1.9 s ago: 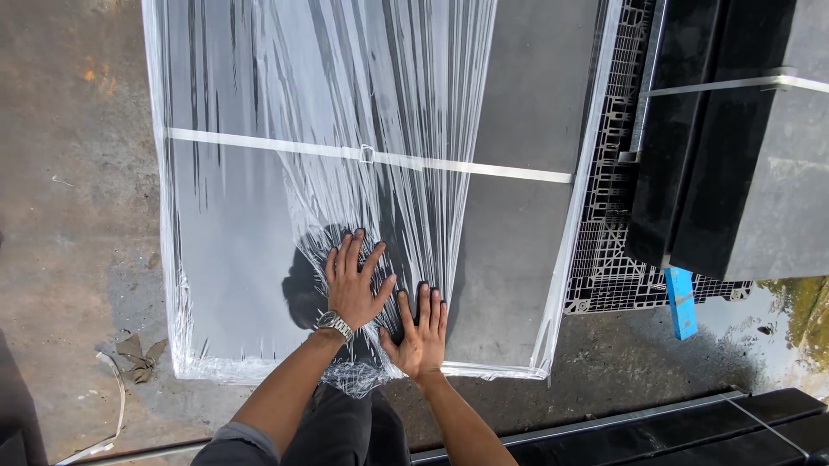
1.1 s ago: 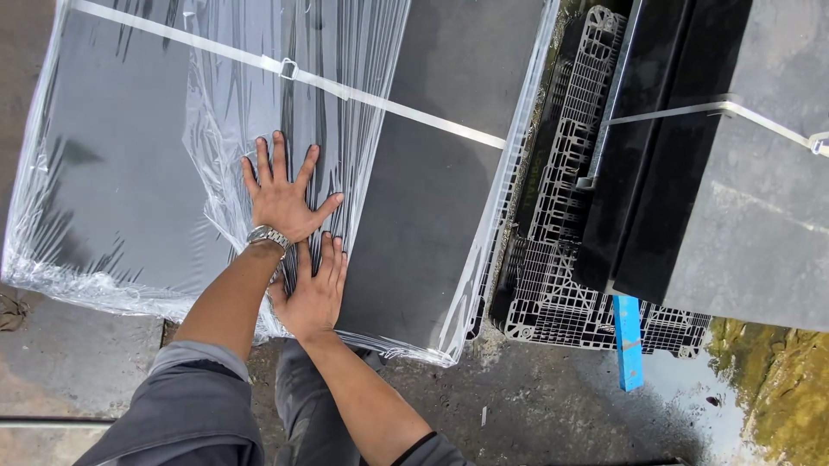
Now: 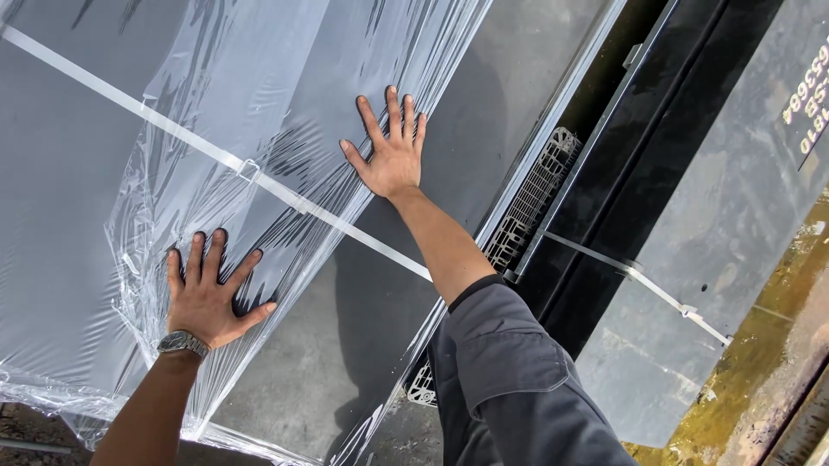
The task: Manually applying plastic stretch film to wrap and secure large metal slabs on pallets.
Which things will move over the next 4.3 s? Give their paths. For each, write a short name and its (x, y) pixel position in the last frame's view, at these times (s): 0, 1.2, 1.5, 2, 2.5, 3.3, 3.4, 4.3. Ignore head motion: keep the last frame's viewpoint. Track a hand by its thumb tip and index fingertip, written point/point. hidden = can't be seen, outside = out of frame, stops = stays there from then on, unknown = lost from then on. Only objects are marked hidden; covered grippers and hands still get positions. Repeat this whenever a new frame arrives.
left hand: (274, 313)/(258, 259) outside outside outside outside outside outside outside
right hand: (341, 151)/(359, 106) (483, 130)/(471, 90) outside outside outside outside outside outside

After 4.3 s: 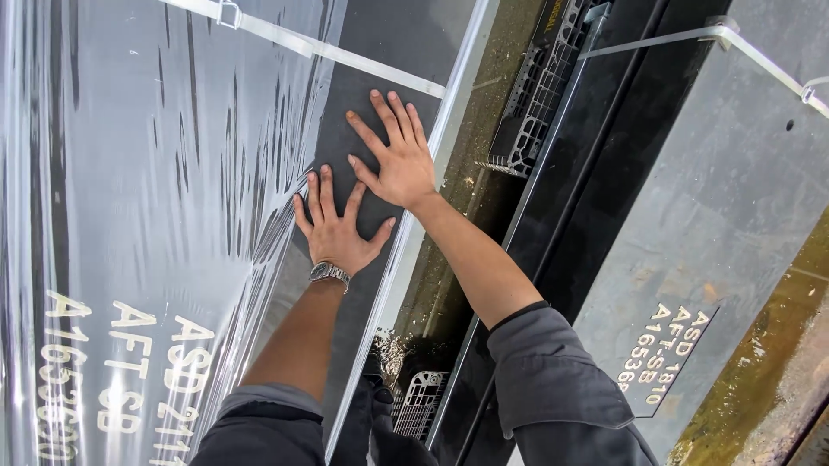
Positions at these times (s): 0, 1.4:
left hand: (392, 220)/(361, 179) (383, 184)/(354, 158)
right hand: (351, 160)/(349, 114) (366, 150)/(363, 104)

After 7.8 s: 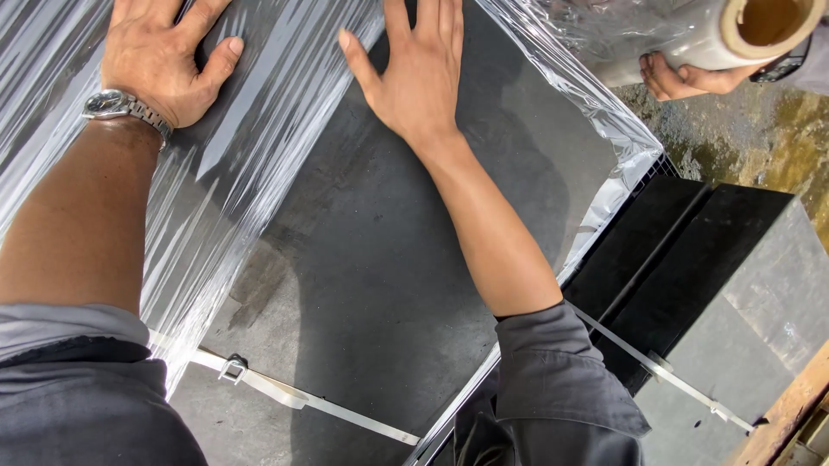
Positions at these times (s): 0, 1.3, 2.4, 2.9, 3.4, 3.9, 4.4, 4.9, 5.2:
roll of clear stretch film: (700, 36) (618, 136) (521, 154) (545, 182) (408, 423) outside (291, 414) outside outside
left hand: (228, 48)/(218, 4) (216, 41)/(187, 34) (202, 24)/(195, 2) unknown

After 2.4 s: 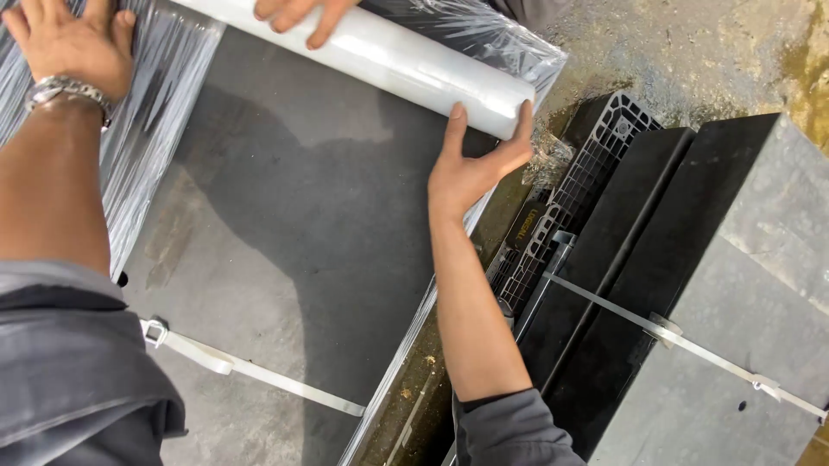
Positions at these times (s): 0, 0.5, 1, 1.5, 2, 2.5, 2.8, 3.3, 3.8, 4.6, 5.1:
roll of clear stretch film: (369, 49) (408, 80) (254, 318) outside (219, 379) outside outside outside outside outside outside
right hand: (458, 107)/(534, 103) (478, 114)/(537, 111) (499, 348)/(548, 310) outside (390, 464)/(379, 434) outside outside outside outside outside outside

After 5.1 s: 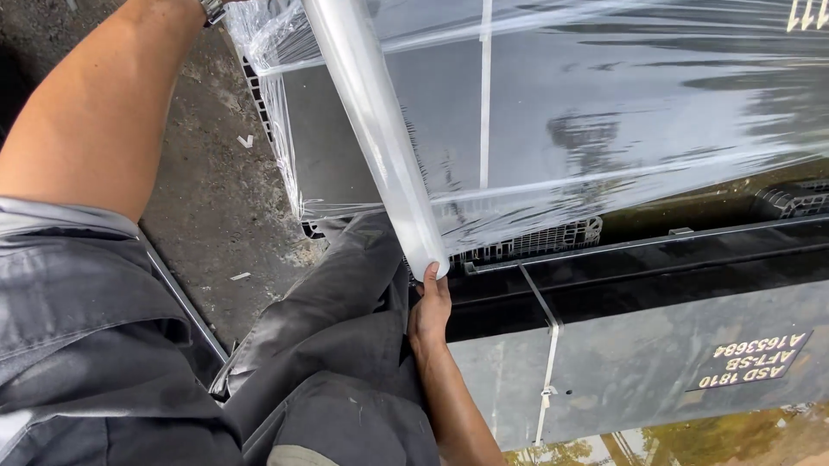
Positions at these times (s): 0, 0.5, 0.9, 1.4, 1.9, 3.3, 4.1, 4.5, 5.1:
roll of clear stretch film: (373, 116) (284, 135) (205, 109) (166, 133) (171, 120) (278, 258) (243, 252) (250, 260) (282, 278)
right hand: (437, 266)/(428, 262) (350, 279)/(357, 266) (260, 255)/(276, 252) (228, 260)/(239, 260) (215, 231)/(228, 231) (279, 285)/(289, 296) (224, 306)/(235, 309) (243, 251)/(259, 259) (275, 264)/(292, 281)

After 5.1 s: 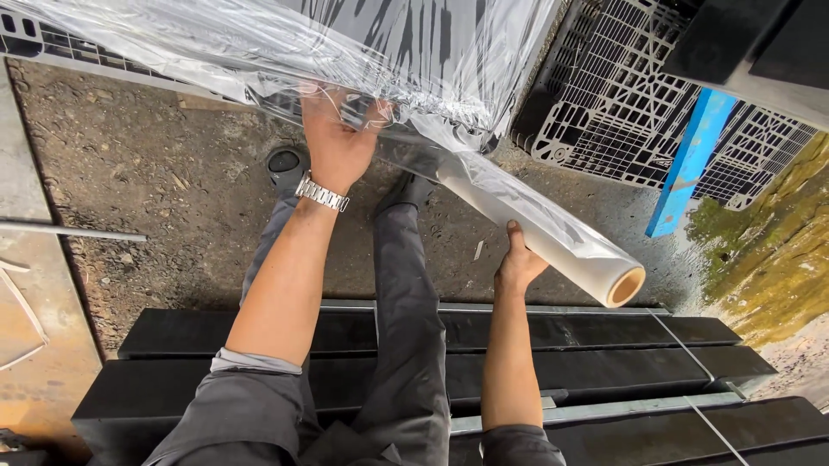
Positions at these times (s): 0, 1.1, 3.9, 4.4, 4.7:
left hand: (389, 105)/(362, 81) (296, 74)/(323, 67) unknown
right hand: (511, 224)/(548, 216) (475, 21)/outside unknown

